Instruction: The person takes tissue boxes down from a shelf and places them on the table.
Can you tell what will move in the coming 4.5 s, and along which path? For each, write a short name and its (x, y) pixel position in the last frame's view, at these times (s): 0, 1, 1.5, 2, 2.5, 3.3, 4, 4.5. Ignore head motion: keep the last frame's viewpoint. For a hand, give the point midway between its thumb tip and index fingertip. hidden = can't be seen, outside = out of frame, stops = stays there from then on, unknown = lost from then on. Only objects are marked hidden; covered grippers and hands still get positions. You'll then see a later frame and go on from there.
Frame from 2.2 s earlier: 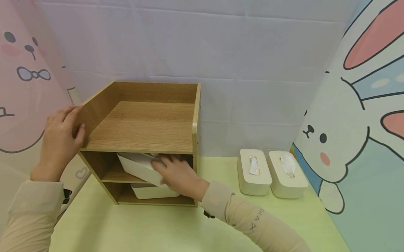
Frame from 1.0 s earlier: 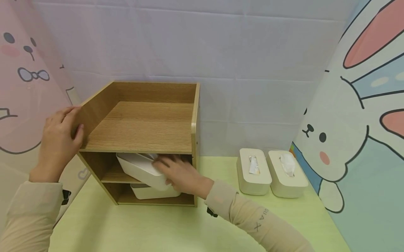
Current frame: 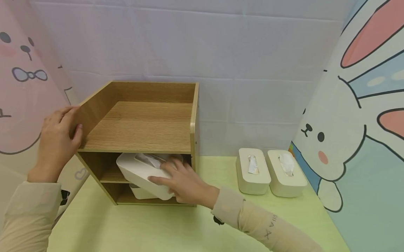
cream plastic tissue box: (148, 174) (150, 179) (155, 189) (164, 197) (181, 205) (216, 206) (227, 199) (226, 191)
right hand: (159, 184) (166, 198) (177, 206) (190, 215) (208, 222) (240, 227) (241, 221) (234, 210)

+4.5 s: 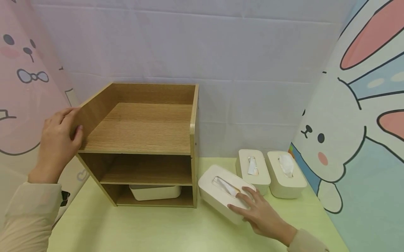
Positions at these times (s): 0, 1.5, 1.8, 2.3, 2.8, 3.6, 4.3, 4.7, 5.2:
cream plastic tissue box: (226, 193) (221, 178) (220, 174) (220, 170) stops
right hand: (234, 211) (217, 191) (214, 188) (210, 181) (209, 178) (215, 177) (204, 190) (195, 203) (181, 216)

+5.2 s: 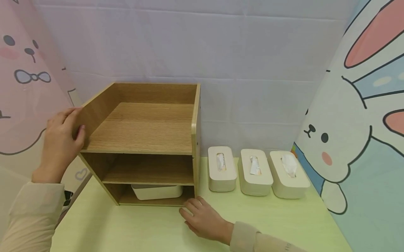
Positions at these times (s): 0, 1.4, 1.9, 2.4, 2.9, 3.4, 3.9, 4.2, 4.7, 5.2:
cream plastic tissue box: (157, 191) (157, 191) (156, 192) (156, 193) (156, 195) (156, 196) (157, 199) (158, 201) (159, 203) (162, 210)
right hand: (182, 217) (169, 192) (169, 192) (167, 193) (165, 195) (167, 198) (170, 202) (171, 205) (172, 211) (175, 222)

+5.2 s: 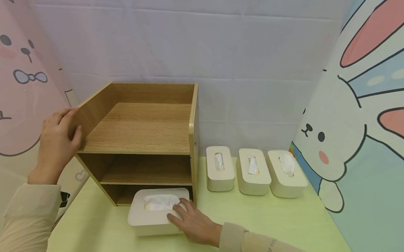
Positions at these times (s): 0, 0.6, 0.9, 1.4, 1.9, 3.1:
cream plastic tissue box: (160, 210) (168, 220) (178, 223) (199, 223) (219, 223) (236, 205)
right hand: (173, 222) (185, 229) (189, 243) (210, 240) (231, 236) (249, 216)

